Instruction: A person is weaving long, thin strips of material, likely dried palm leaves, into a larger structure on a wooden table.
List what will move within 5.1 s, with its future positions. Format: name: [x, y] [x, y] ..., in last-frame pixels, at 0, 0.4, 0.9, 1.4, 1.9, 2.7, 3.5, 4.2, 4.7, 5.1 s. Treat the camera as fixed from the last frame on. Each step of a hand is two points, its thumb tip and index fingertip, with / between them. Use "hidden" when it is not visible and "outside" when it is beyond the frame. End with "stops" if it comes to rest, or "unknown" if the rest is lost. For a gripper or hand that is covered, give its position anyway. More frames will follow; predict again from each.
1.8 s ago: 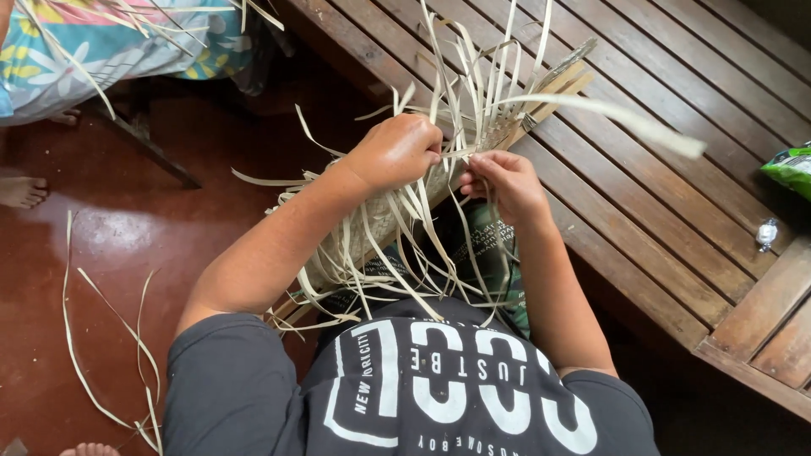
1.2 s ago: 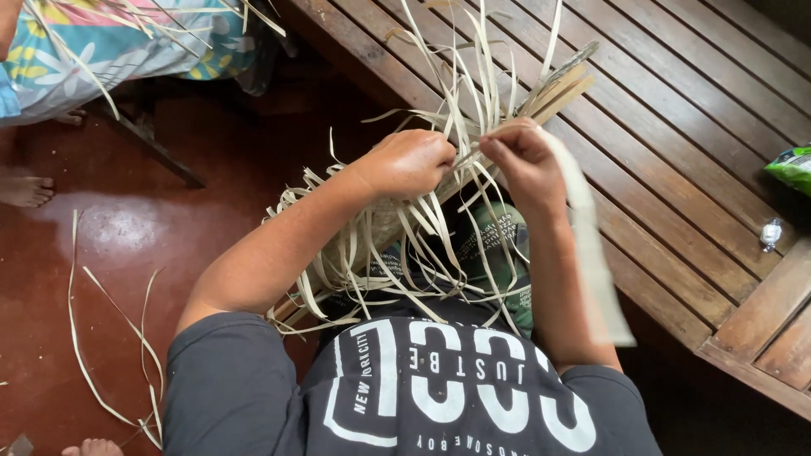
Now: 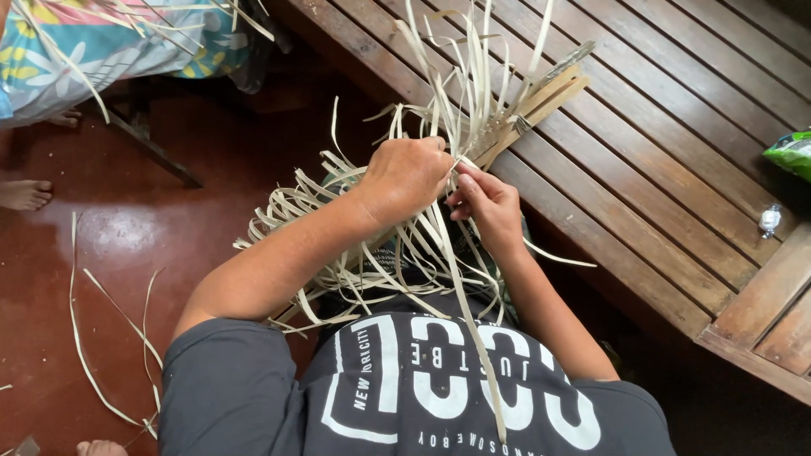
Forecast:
woven palm-leaf piece on wooden slats: [400, 203] [405, 200] [405, 199] [408, 198] [407, 195] [407, 191] [405, 189] [407, 190] [411, 188] [417, 183]
left hand: [445, 169]/[432, 186] [437, 163]/[431, 182] [433, 161]/[432, 170] [444, 169]/[440, 165] [423, 162]/[429, 168] [435, 162]/[436, 165] [444, 157]/[440, 167] [444, 165]/[446, 166] [450, 159]/[446, 164] [461, 154]/[453, 166]
right hand: [463, 177]/[458, 164] [456, 176]/[454, 158] [438, 180]/[441, 179] [438, 183]/[442, 181] [469, 149]/[463, 145] [451, 186]/[455, 185] [474, 150]/[474, 153] [470, 128]/[483, 136] [463, 170]/[481, 184] [480, 142]/[480, 150]

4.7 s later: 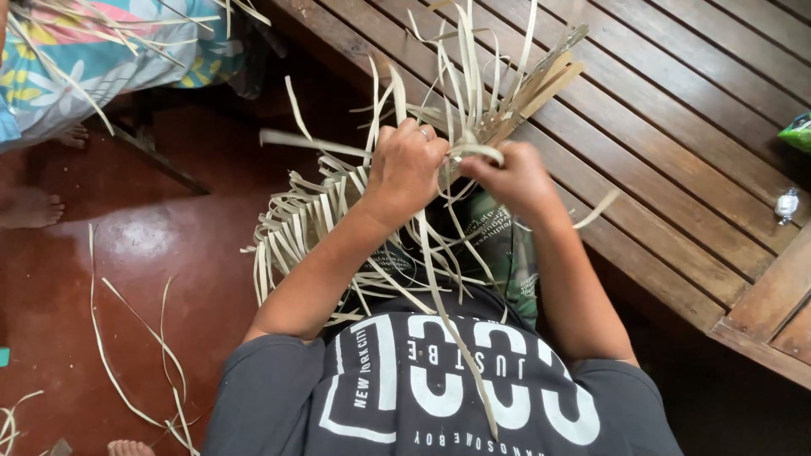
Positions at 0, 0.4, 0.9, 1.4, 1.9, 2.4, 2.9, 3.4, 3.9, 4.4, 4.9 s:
woven palm-leaf piece on wooden slats: [403, 190] [408, 184] [408, 183] [415, 182] [416, 175] [416, 174] [425, 177] [419, 183] [411, 182] stops
left hand: [442, 158]/[438, 163] [452, 153]/[444, 166] [447, 162]/[444, 163] [449, 160]/[446, 160] [448, 158]/[448, 157] [453, 157]/[448, 156] [461, 156]/[457, 156] [462, 54]/[461, 68] [441, 97]/[411, 116] [419, 156]/[414, 152] [428, 150]/[418, 151]
right hand: [453, 169]/[473, 183] [470, 140]/[471, 148] [452, 137]/[460, 136] [467, 188]/[480, 178] [476, 138]/[475, 137] [470, 127]/[482, 134] [652, 180]/[554, 185] [425, 218]/[403, 240] [463, 144]/[462, 126] [455, 150]/[453, 109] [481, 124]/[481, 97]

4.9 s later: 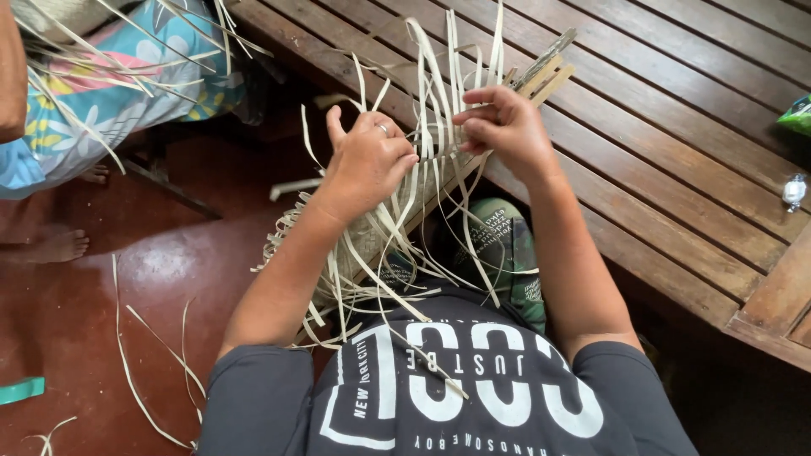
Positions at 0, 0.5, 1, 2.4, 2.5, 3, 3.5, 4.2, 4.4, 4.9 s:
left hand: [415, 159]/[405, 161] [452, 195]/[454, 198] [430, 171]/[447, 156] [353, 18]/[345, 24] outside/[283, 1] [421, 160]/[404, 160] [421, 168]/[420, 169] [419, 165]/[414, 171] [419, 164]/[416, 172] [422, 159]/[415, 170]
right hand: [464, 129]/[463, 104] [449, 138]/[459, 139] [457, 149]/[456, 146] [446, 154]/[449, 151] [444, 159]/[446, 154] [430, 157]/[427, 151] [449, 156]/[433, 176] [449, 152]/[442, 152] [449, 147]/[451, 139] [432, 153]/[435, 147]

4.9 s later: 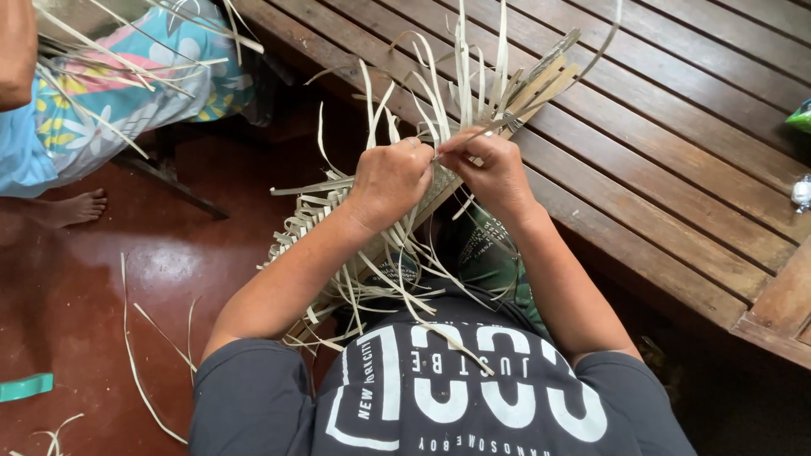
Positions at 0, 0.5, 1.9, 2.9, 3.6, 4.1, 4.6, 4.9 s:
woven palm-leaf piece on wooden slats: [405, 195] [404, 195] [404, 194] [407, 193] [407, 191] [412, 203] [414, 202] [425, 185]
left hand: [427, 161]/[421, 172] [414, 157]/[420, 158] [430, 162]/[429, 155] [442, 161]/[436, 162] [446, 165]/[444, 162] [452, 164]/[448, 162] [467, 162]/[458, 163] [481, 160]/[473, 161]
right hand: [437, 154]/[441, 148] [432, 178]/[433, 174] [451, 137]/[460, 132] [438, 180]/[441, 176] [452, 143]/[455, 137] [467, 168]/[484, 167] [475, 170]/[479, 170] [535, 109]/[547, 98]

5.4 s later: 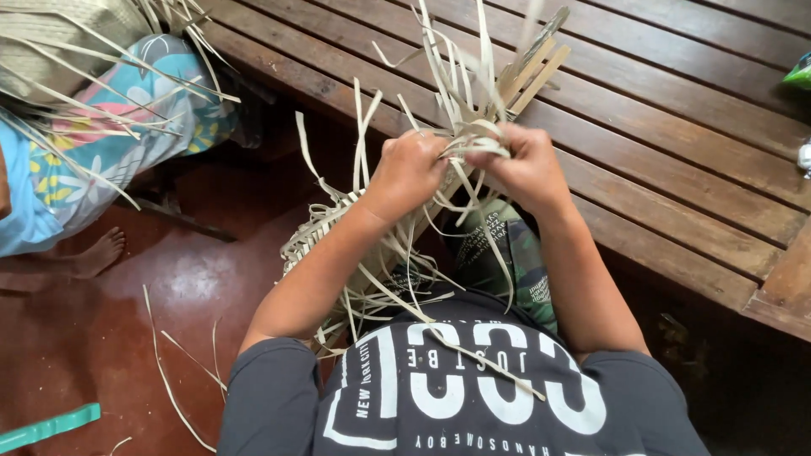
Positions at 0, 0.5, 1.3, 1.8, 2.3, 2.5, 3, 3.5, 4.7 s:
woven palm-leaf piece on wooden slats: [411, 193] [413, 194] [413, 195] [416, 197] [414, 201] [409, 200] [398, 208] stops
left hand: [447, 163]/[446, 165] [447, 168]/[437, 165] [454, 164]/[447, 164] [455, 164]/[449, 168] [424, 72]/[431, 87] [363, 58]/[388, 78] [401, 165]/[401, 167] [345, 159]/[346, 157] [436, 196]/[455, 161]
right hand: [458, 159]/[473, 159] [458, 178]/[469, 183] [459, 146]/[466, 146] [509, 231]/[491, 217] [422, 222]/[411, 243] [448, 211]/[440, 218] [426, 166]/[425, 131] [435, 159]/[434, 144] [437, 153]/[439, 151]

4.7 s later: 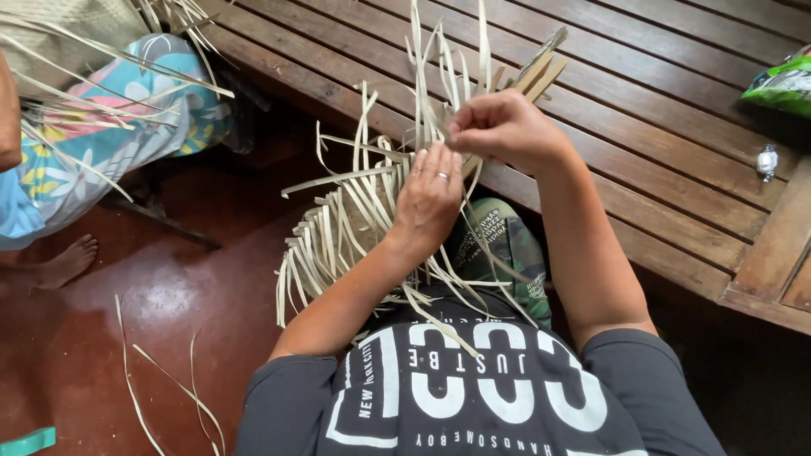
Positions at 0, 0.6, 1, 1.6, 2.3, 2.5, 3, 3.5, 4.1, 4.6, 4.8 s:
left hand: [443, 189]/[462, 155] [440, 153]/[443, 149] [437, 166]/[441, 165] [283, 95]/[290, 82] [427, 163]/[426, 167] [431, 165]/[428, 173] [430, 164]/[425, 170] [433, 165]/[419, 181] [441, 172]/[435, 182] [425, 161]/[417, 161] [436, 163]/[425, 161]
right hand: [452, 139]/[454, 138] [459, 151]/[461, 145] [463, 152]/[460, 150] [460, 160]/[461, 157] [469, 155]/[470, 158] [461, 157]/[454, 171] [464, 152]/[467, 143] [442, 161]/[441, 152] [446, 200]/[447, 194] [439, 200]/[440, 190] [440, 200]/[438, 190]

